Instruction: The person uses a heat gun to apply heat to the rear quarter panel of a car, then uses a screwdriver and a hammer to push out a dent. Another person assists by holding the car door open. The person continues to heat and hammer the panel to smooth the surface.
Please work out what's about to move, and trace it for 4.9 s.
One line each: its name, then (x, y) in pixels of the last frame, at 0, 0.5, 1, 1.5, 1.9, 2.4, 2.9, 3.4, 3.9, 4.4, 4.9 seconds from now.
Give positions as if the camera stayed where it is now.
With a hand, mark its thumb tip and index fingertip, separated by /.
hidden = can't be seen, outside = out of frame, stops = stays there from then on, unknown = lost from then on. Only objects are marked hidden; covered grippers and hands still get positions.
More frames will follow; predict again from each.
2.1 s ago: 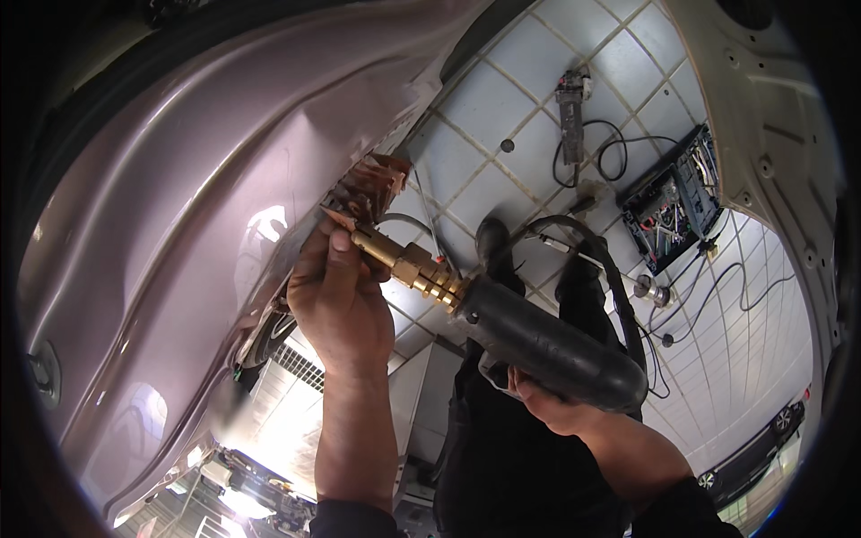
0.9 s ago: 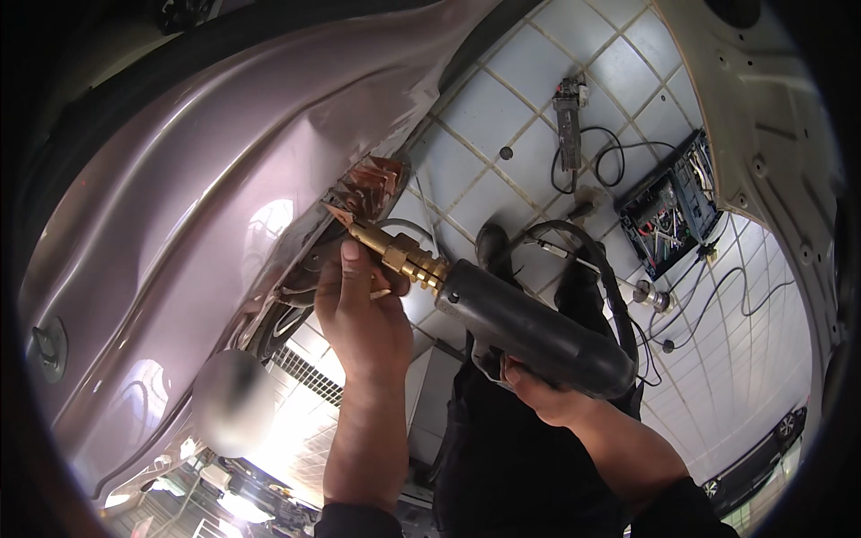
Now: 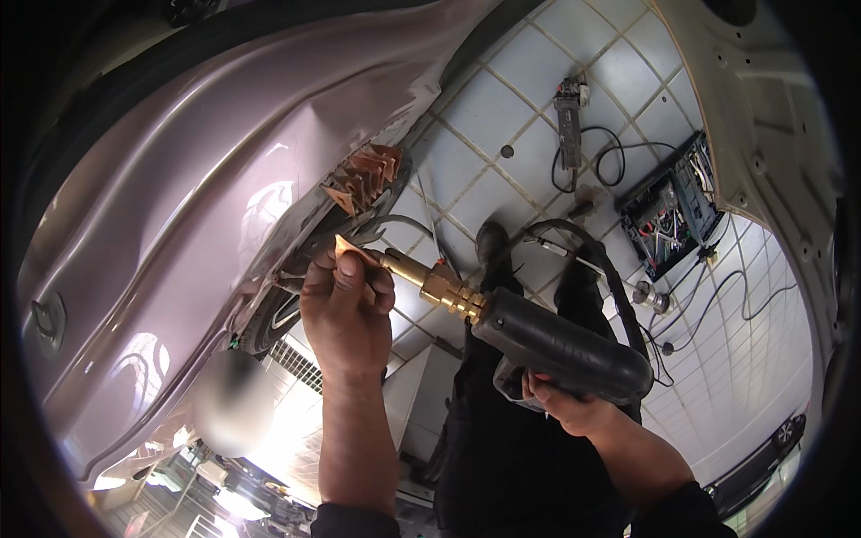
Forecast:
black stud welding gun with brass tip: (531, 332) (521, 330) (509, 324) (497, 317) (499, 321) (498, 323) (497, 321) (530, 319) (529, 333) (515, 335) (506, 333)
triangular copper pull tab: (351, 250) (350, 241) (333, 229) (327, 213) (329, 211) (327, 212) (329, 210) stops
triangular copper pull tab: hidden hidden hidden hidden hidden hidden hidden hidden (365, 265) (338, 254) (323, 251)
left hand: (343, 257)/(349, 241) (339, 256)/(340, 229) (327, 249)/(335, 229) (323, 223)/(333, 211) (323, 224)/(333, 212) (321, 223)/(332, 210) (324, 219)/(335, 207) (390, 240)/(419, 241) (347, 275)/(360, 253) (334, 268)/(341, 253) (317, 261)/(327, 249)
right hand: (536, 393)/(533, 380) (523, 395)/(521, 378) (514, 392)/(511, 372) (504, 389)/(495, 352) (498, 391)/(491, 372) (499, 389)/(494, 372) (496, 393)/(493, 364) (522, 389)/(526, 369) (529, 402)/(532, 383) (518, 400)/(516, 384) (512, 401)/(512, 384)

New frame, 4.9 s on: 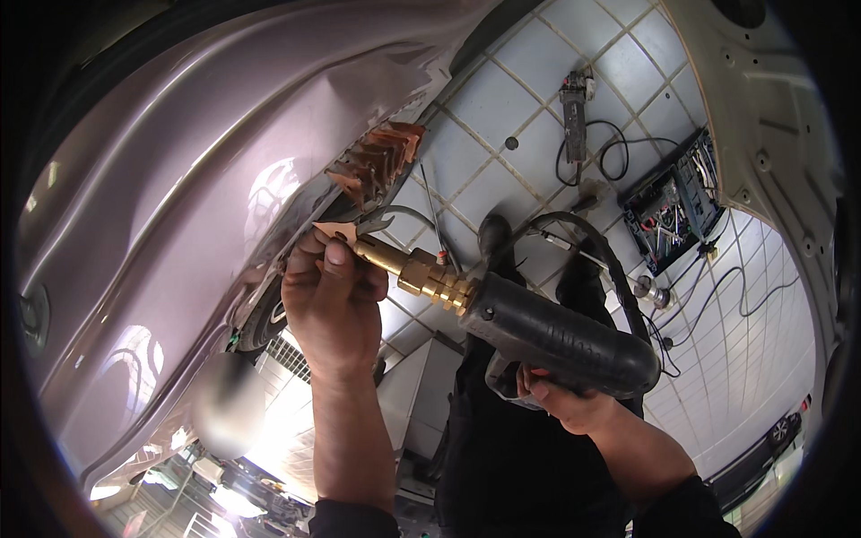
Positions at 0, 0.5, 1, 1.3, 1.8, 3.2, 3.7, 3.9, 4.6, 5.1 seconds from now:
black stud welding gun with brass tip: (525, 321) (526, 314) (511, 313) (510, 314) (508, 316) (558, 321) (528, 323) (522, 323) (505, 320) (504, 317)
triangular copper pull tab: (338, 233) (334, 227) (331, 203) (330, 201) (329, 202) (337, 194) (337, 194) (337, 194) (337, 194) hidden
triangular copper pull tab: hidden hidden hidden hidden hidden (415, 287) (333, 238) (333, 238) (320, 213) (321, 208)
left hand: (332, 244)/(342, 231) (328, 233)/(343, 221) (328, 213)/(343, 200) (325, 214)/(343, 203) (326, 215)/(340, 200) (412, 292)/(424, 263) (329, 260)/(337, 237) (325, 258)/(335, 241) (316, 235)/(335, 218) (320, 219)/(338, 225)
right hand: (531, 391)/(532, 374) (533, 386)/(533, 365) (518, 389)/(510, 349) (516, 390)/(508, 347) (512, 390)/(508, 358) (559, 391)/(562, 371) (533, 395)/(536, 374) (527, 395)/(529, 375) (512, 393)/(506, 373) (508, 393)/(504, 373)

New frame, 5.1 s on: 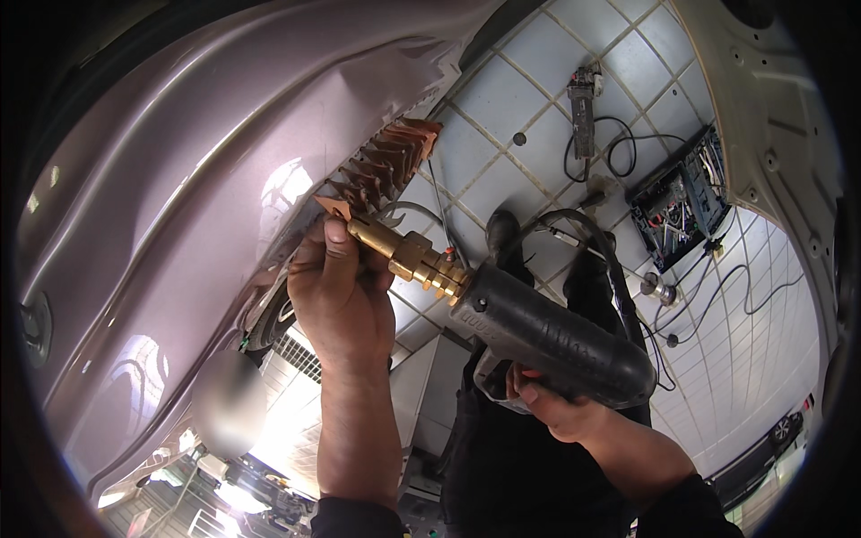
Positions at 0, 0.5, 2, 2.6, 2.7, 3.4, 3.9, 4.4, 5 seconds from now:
black stud welding gun with brass tip: (518, 316) (513, 324) (556, 318) (555, 329) (553, 329) (530, 337) (519, 333) stops
triangular copper pull tab: hidden hidden hidden (365, 298) (363, 294) (340, 256) (326, 243) (323, 228) (323, 228)
left hand: (333, 218)/(352, 224) (332, 218)/(351, 223) (415, 250)/(445, 239) (380, 294)/(392, 280) (373, 290)/(387, 285) (331, 267)/(336, 249) (319, 257)/(332, 236) (319, 246)/(332, 225) (324, 240)/(335, 228)
right hand: (522, 392)/(518, 372) (519, 396)/(515, 374) (542, 390)/(545, 371) (558, 397)/(558, 376) (557, 396)/(558, 376) (540, 404)/(536, 384) (526, 404)/(521, 385) (518, 401)/(514, 382) (520, 407)/(513, 376)

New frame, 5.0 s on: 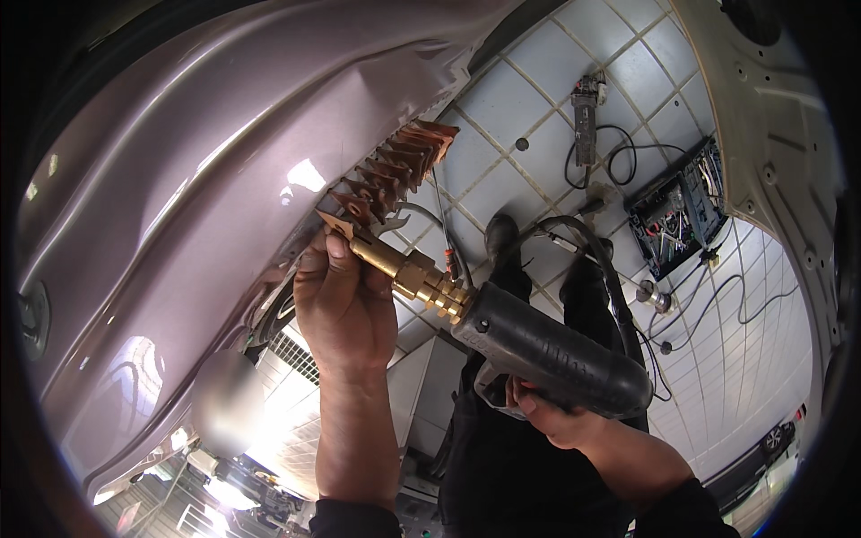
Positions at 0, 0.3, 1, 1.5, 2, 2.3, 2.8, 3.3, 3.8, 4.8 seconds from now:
black stud welding gun with brass tip: (517, 335) (519, 333) (610, 327) (712, 333) (766, 393) (723, 444) (662, 426) (659, 381) (670, 374) (663, 302)
left hand: (334, 237)/(346, 225) (332, 232)/(346, 224) (335, 232)/(347, 224) (319, 244)/(340, 236) (574, 397)/(569, 386) (565, 408)/(560, 398) (549, 412)/(543, 402) (531, 404)/(525, 397) (536, 404)/(529, 395) (529, 417)/(523, 409)
right hand: (520, 407)/(514, 376) (520, 404)/(516, 382) (502, 409)/(492, 388) (585, 397)/(592, 380) (633, 382)/(634, 377) (641, 386)/(640, 381) (630, 375)/(628, 369) (630, 354)/(627, 351) (636, 350)/(631, 347) (661, 297)/(659, 303)

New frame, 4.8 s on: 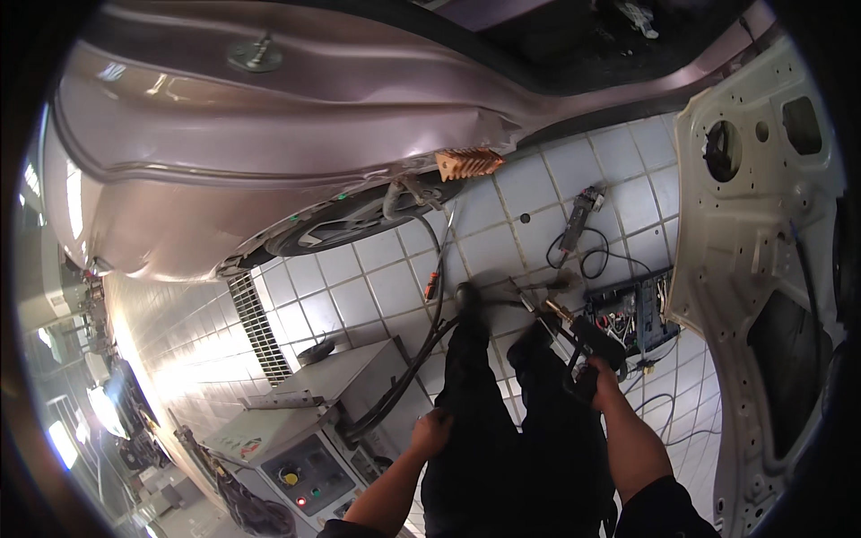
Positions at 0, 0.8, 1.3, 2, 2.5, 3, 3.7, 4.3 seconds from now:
black stud welding gun with brass tip: (589, 336) (482, 475) (580, 374) (605, 259) (637, 250) stops
long screwdriver with orange handle: (441, 254) (441, 254) (441, 254) (433, 246) (419, 296) (310, 281) (321, 209) (343, 184)
left hand: (451, 417)/(447, 412) (384, 498)/(381, 490) (410, 449)/(406, 442) (425, 287)/(416, 281) (374, 361)/(367, 350) (202, 393)/(207, 376) (164, 294)/(176, 272) (189, 230)/(183, 236)
right hand: (590, 358)/(587, 363) (553, 387)/(543, 392) (575, 362)/(571, 360) (633, 277)/(633, 278) (530, 346)/(532, 340) (364, 230)/(346, 237) (402, 178)/(381, 185) (399, 169)/(379, 182)

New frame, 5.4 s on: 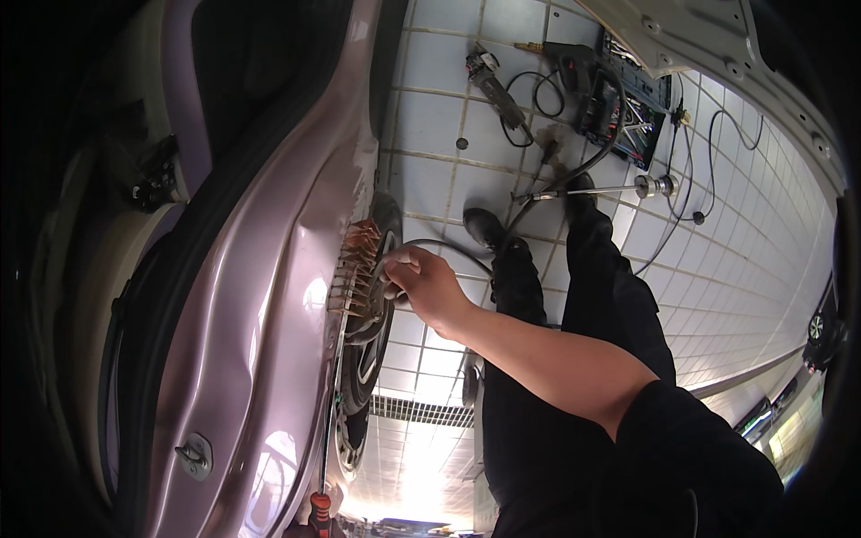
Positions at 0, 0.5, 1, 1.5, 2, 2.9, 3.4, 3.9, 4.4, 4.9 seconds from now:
long screwdriver with orange handle: (331, 403) (329, 392) (331, 385) (331, 380) (330, 380) (331, 459) (532, 217) (447, 125) (416, 143) (391, 145)
left hand: (329, 530)/(308, 517) (331, 530)/(304, 523) (323, 527)/(313, 514) (338, 517)/(312, 503) (327, 526)/(312, 520) outside (529, 355)/(522, 336) (395, 201)/(375, 199) (381, 197)/(366, 187) (377, 189)/(366, 182)
right hand: (388, 265)/(381, 267) (379, 224)/(359, 233) (359, 232)/(354, 234) (352, 236)/(349, 237) (366, 226)/(355, 241) (380, 220)/(375, 238) (520, 335)/(493, 310) (515, 120)/(508, 114) (465, 110)/(458, 106) (427, 104)/(420, 100)

